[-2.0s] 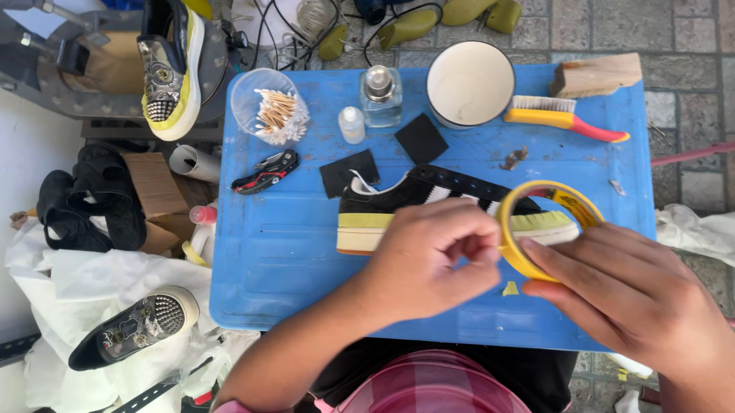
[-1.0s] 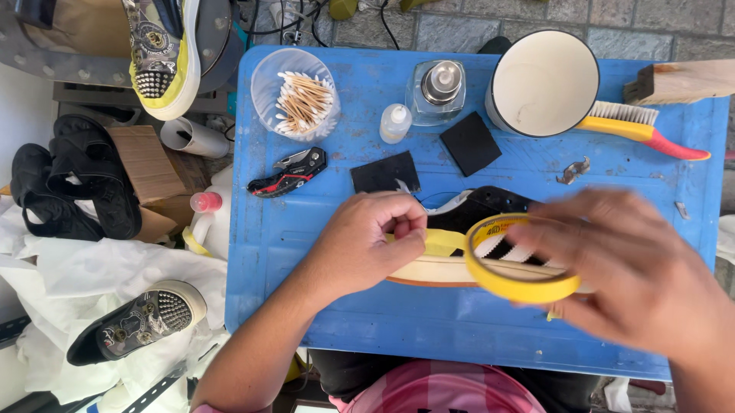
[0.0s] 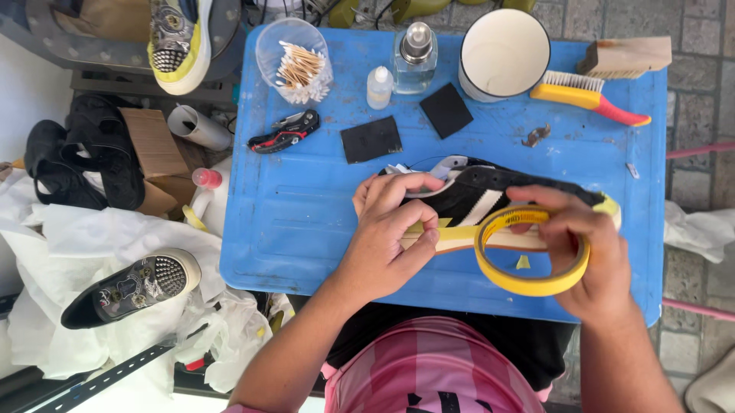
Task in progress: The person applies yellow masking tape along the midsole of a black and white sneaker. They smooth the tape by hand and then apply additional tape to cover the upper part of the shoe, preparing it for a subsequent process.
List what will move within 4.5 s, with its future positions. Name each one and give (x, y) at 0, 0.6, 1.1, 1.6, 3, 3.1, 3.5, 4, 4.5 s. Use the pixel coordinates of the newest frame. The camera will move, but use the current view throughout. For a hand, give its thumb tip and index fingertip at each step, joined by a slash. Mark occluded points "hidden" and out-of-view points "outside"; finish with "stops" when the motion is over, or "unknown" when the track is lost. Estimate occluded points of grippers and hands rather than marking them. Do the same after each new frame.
yellow masking tape roll: (532, 250) (512, 256) (508, 258) (506, 261) (505, 262) (505, 261) (506, 255) (509, 250) (529, 241)
black sneaker with white stripes: (488, 209) (501, 211) (504, 211) (504, 212) (510, 215) stops
left hand: (434, 241)/(425, 236) (426, 235)/(418, 231) (430, 236)/(422, 231) (429, 238)/(423, 234) (451, 237)/(449, 192) (455, 238)/(448, 195) (461, 231)/(453, 188) (466, 226)/(459, 195) (460, 226)/(455, 200)
right hand: (540, 226)/(552, 224) (524, 306)/(544, 255) (512, 311)/(534, 260) (503, 319)/(529, 266) (502, 319)/(528, 263) (502, 320)/(530, 264) (502, 308)/(532, 260) (516, 299)/(533, 267) (540, 292)/(549, 252)

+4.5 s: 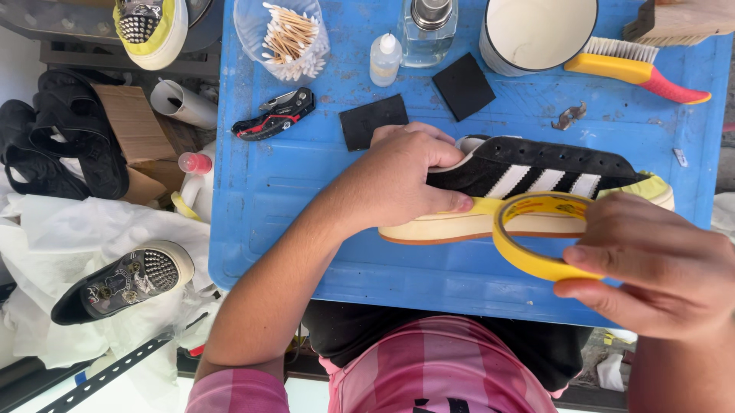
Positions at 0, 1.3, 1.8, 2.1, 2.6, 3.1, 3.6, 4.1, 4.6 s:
yellow masking tape roll: (551, 235) (550, 257) (549, 255) (546, 252) (544, 258) stops
left hand: (468, 211)/(463, 180) (466, 201)/(441, 169) (466, 201)/(455, 151) (468, 207)/(451, 156) (476, 202)/(452, 151) (486, 201)/(459, 145) (476, 201)/(461, 149) (474, 202)/(470, 147) (450, 212)/(474, 136)
right hand: (559, 295)/(576, 250) (538, 219)/(595, 232) (541, 216)/(597, 232) (539, 215)/(590, 232) (537, 222)/(577, 231) (539, 222)/(588, 237) (532, 220)/(577, 232) (532, 219)/(581, 234) (532, 225)/(579, 237)

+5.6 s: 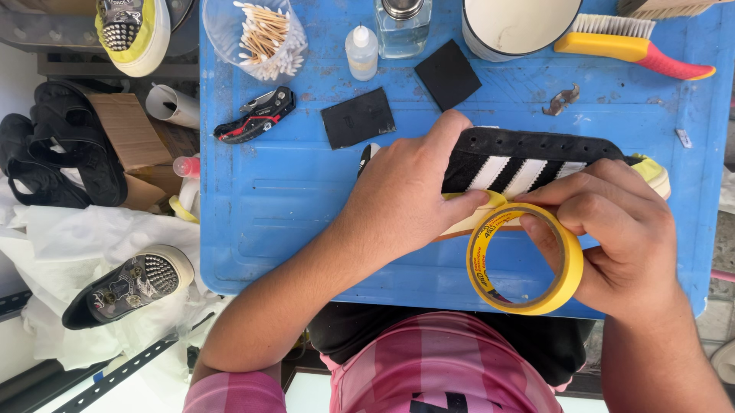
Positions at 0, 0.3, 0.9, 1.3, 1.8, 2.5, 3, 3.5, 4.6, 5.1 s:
yellow masking tape roll: (525, 258) (524, 259) (523, 261) (523, 261) (521, 263) (517, 261) (525, 265) (520, 262) (656, 239) (654, 233)
left hand: (486, 199)/(461, 135) (490, 201)/(463, 144) (490, 208)/(473, 158) (496, 207)/(484, 150) (512, 207)/(508, 135) (516, 216)/(547, 105) (443, 229)/(504, 114) (511, 207)/(511, 136) (503, 204)/(511, 140) (501, 205)/(511, 138)
right hand: (516, 222)/(562, 233) (516, 221)/(559, 231) (517, 224)/(554, 232) (518, 226)/(549, 231) (517, 226)/(550, 234) (511, 220)/(558, 204) (517, 221)/(526, 213) (526, 227)/(536, 215) (673, 188)/(670, 193) (684, 179)/(677, 182)

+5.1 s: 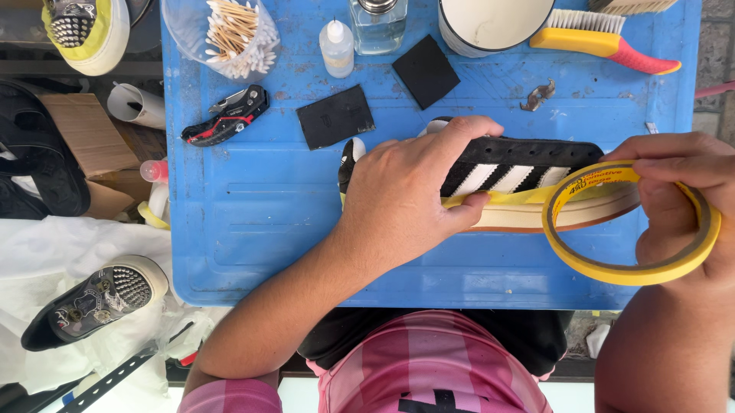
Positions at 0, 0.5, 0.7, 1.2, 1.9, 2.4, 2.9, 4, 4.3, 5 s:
yellow masking tape roll: (632, 223) (629, 237) (623, 239) (620, 252) (615, 251) (625, 247) (632, 252) (631, 248) (634, 248) (639, 242)
left hand: (484, 200)/(492, 132) (491, 204)/(495, 128) (490, 206)/(496, 125) (486, 208)/(498, 197) (493, 199)/(483, 195) (489, 198)/(487, 186) (475, 203)/(485, 194) (510, 212)/(508, 164) (510, 213)/(507, 166) (507, 220)/(510, 157)
right hand: (660, 168)/(652, 172) (671, 186)/(668, 181) (669, 195)/(667, 187) (663, 212)/(664, 208) (656, 211)/(665, 210) (668, 200)/(664, 194) (671, 199)/(658, 203) (666, 195)/(661, 194) (669, 199)/(662, 191) (653, 176)/(653, 206)

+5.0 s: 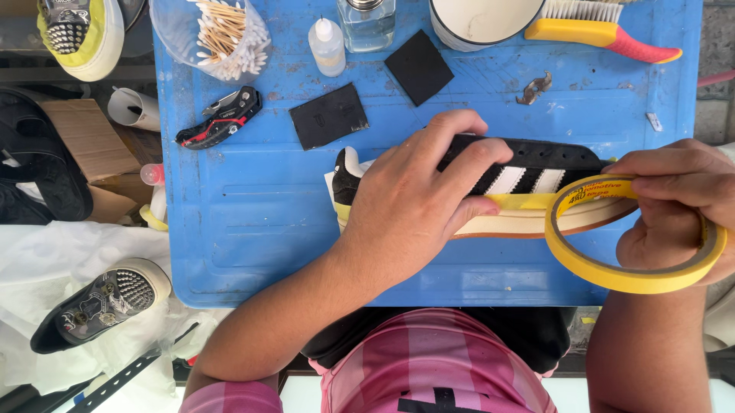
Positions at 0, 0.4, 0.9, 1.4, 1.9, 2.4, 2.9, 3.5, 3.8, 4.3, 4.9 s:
yellow masking tape roll: (635, 234) (632, 238) (637, 244) (630, 249) (659, 247) (665, 250) (661, 245) (652, 248) (657, 252) (652, 278) (670, 263)
black sneaker with white stripes: (490, 185) (490, 188) (496, 194) (494, 195) (494, 198) (496, 198) (491, 199) (486, 194) (492, 198) stops
left hand: (499, 215)/(498, 151) (430, 220)/(410, 151) (408, 220)/(416, 169) (540, 214)/(508, 130) (539, 215)/(506, 133) (539, 218)/(505, 136) (537, 229)/(574, 208) (527, 231)/(559, 228) (550, 251)/(549, 227) (563, 235)/(577, 226) (583, 245)/(609, 227)
right hand: (649, 166)/(650, 197) (654, 171)/(652, 186) (657, 178)/(658, 191) (646, 193)/(654, 201) (660, 200)/(680, 199) (622, 240)/(680, 204) (693, 210)/(684, 220) (665, 226)/(671, 229) (674, 231)/(671, 231) (635, 341)/(659, 280) (619, 318)/(672, 300)

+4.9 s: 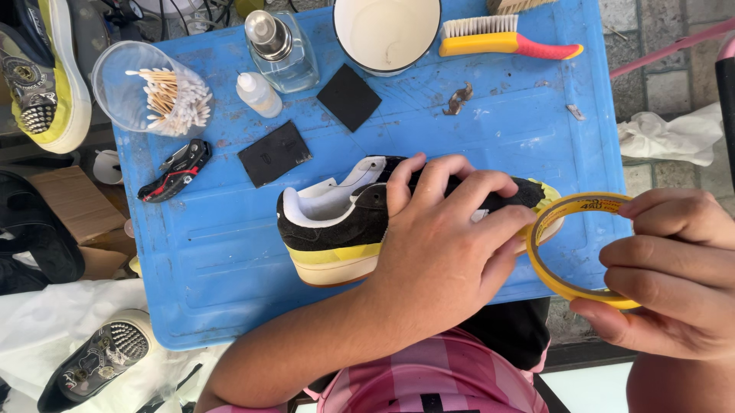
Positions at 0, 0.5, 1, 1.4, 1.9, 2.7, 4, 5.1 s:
yellow masking tape roll: (591, 250) (605, 243) (605, 231) (598, 228) (647, 207) (601, 186) stops
black sneaker with white stripes: (419, 218) (424, 220) (423, 222) (421, 225) (423, 223) (426, 229) (431, 224) (411, 199)
left hand: (508, 245)/(525, 225) (527, 234)/(528, 223) (525, 237)/(524, 227) (521, 234)/(522, 222) (519, 222)/(514, 212) (523, 226)/(515, 215) (438, 259)/(457, 239) (344, 240)/(333, 229)
right hand: (564, 309)/(609, 285) (548, 284)/(553, 243) (541, 264)/(551, 241) (531, 260)/(543, 244) (586, 236)/(599, 230) (531, 245)/(545, 216) (530, 232)/(521, 219) (463, 203)/(472, 185)

